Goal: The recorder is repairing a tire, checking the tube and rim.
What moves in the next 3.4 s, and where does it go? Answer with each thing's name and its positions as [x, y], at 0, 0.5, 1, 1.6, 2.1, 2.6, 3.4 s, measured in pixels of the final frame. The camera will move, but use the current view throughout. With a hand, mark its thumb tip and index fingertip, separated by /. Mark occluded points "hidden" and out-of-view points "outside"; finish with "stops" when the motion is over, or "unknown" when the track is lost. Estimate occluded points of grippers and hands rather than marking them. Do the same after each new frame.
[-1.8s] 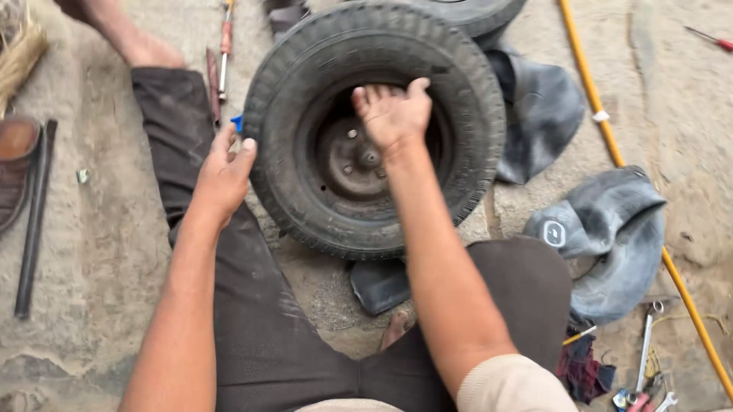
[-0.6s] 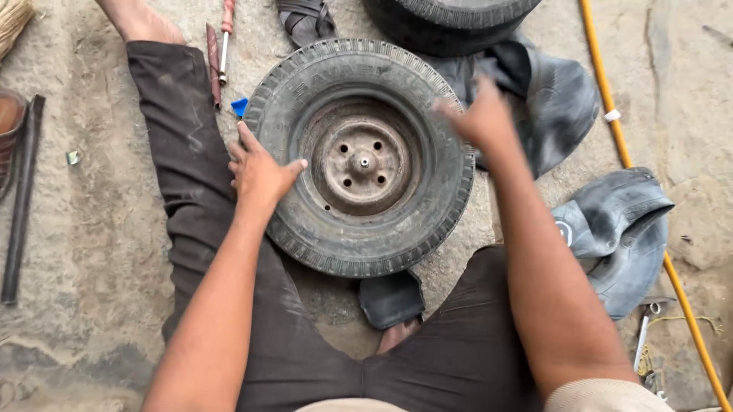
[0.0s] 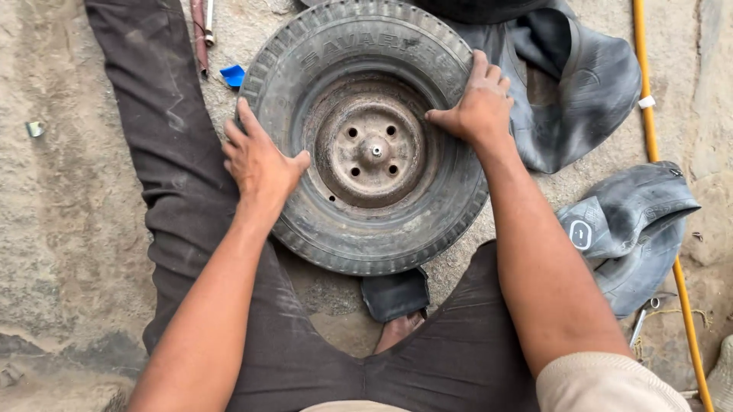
worn tire with rusty rim: [366, 142] [365, 126] [379, 122] [371, 141] [369, 130] [384, 126] [381, 158]
left hand: [307, 158]/[233, 99] [324, 65]/[306, 51] [337, 81]/outside [308, 143]/[229, 95] [325, 94]/[293, 2] [315, 124]/[249, 49] [321, 182]/[302, 133]
right hand: [433, 117]/[486, 49] [420, 166]/[503, 148] [427, 165]/[509, 171] [440, 140]/[521, 96] [423, 159]/[509, 151] [455, 138]/[541, 89] [524, 183]/[551, 149]

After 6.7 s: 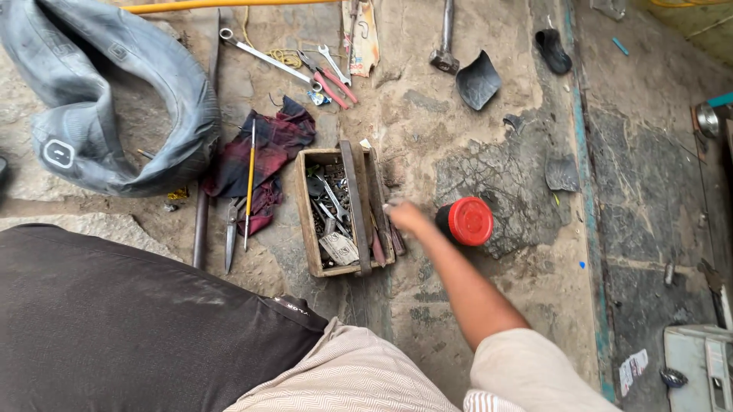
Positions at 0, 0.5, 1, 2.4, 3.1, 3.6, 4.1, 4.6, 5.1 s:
short steel tire lever: outside outside outside outside outside outside outside outside [48, 352]
right hand: [387, 204]/[386, 203] [377, 211]/[388, 211] [384, 200]/[398, 195] outside outside outside outside outside outside

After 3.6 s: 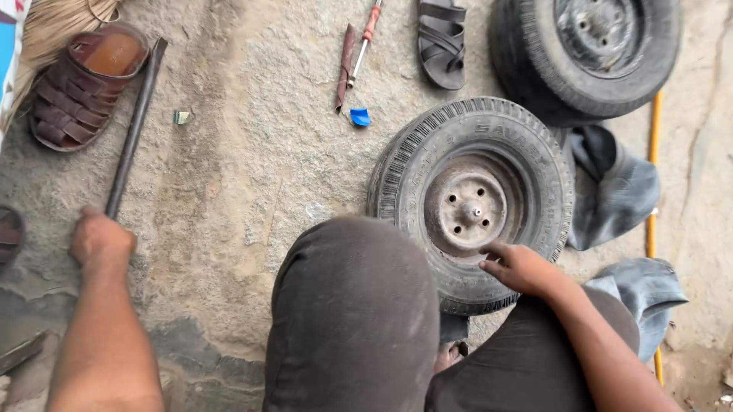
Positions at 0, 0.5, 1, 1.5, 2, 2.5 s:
worn tire with rusty rim: [473, 207] [473, 207] [473, 207] [473, 207] [433, 164] [429, 158]
short steel tire lever: [135, 132] [245, 123] [486, 216] [503, 195] [495, 184] [482, 174]
left hand: [129, 236]/[86, 217] [301, 176]/[299, 173] [496, 315]/[492, 299] [416, 133]/[407, 97] [405, 132]/[388, 68] [393, 132]/[384, 66]
right hand: [483, 265]/[484, 251] [476, 310]/[463, 284] [509, 240]/[474, 241] [500, 203]/[499, 186] [483, 187]/[472, 178] [482, 173]/[470, 162]

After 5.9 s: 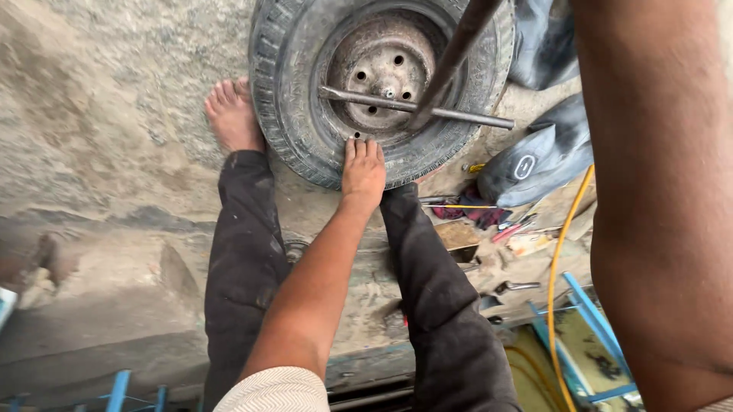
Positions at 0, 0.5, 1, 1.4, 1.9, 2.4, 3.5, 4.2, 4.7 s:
worn tire with rusty rim: [384, 82] [376, 77] [371, 68] [387, 87] [434, 50] stops
short steel tire lever: [415, 108] [415, 108] [415, 108] [415, 108] [437, 90] [490, 125] hidden [322, 91] [303, 96]
long steel pry bar: hidden hidden hidden [588, 264] [555, 275] [538, 283] hidden [546, 232] [535, 249]
left hand: [376, 164]/[373, 143] [386, 164]/[381, 149] [380, 169]/[378, 148] [370, 193]/[374, 174] [447, 73]/[447, 81] [502, 130]/[506, 144] [444, 167]/[447, 186] [254, 157]/[245, 143] [241, 155]/[245, 117]

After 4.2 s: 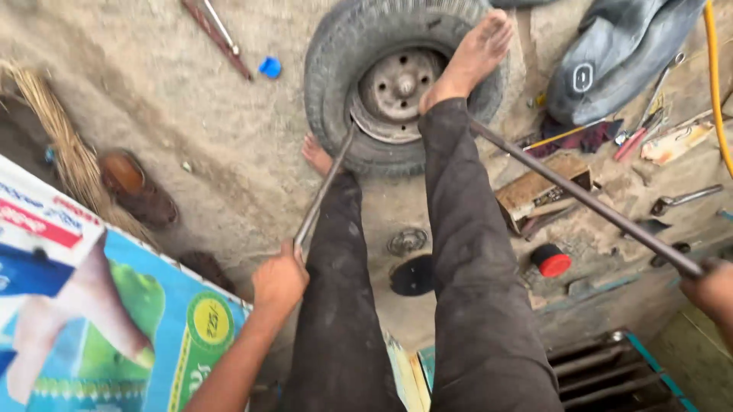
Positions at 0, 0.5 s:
long steel pry bar: [586, 198] [598, 212]
left hand: [298, 260]/[291, 251] [292, 260]/[284, 232]
right hand: [505, 133]/[522, 134] [592, 219]/[615, 226]

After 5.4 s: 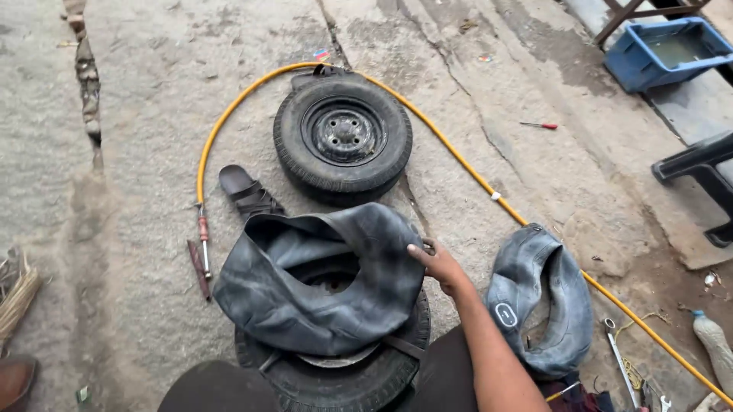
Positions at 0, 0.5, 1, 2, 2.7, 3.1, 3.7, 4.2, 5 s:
dark inner tube with blue line: [321, 278] [330, 288] [353, 254] [350, 279] [331, 294] [342, 304] [328, 312] [339, 322] [341, 309]
right hand: [410, 253]/[421, 244] [413, 250]/[410, 246] [422, 247]/[412, 235] [402, 260]/[412, 263] [410, 257]/[415, 253] [350, 343]/[353, 323] [309, 355]/[301, 323] [323, 336]/[309, 347] [319, 319]/[293, 330]

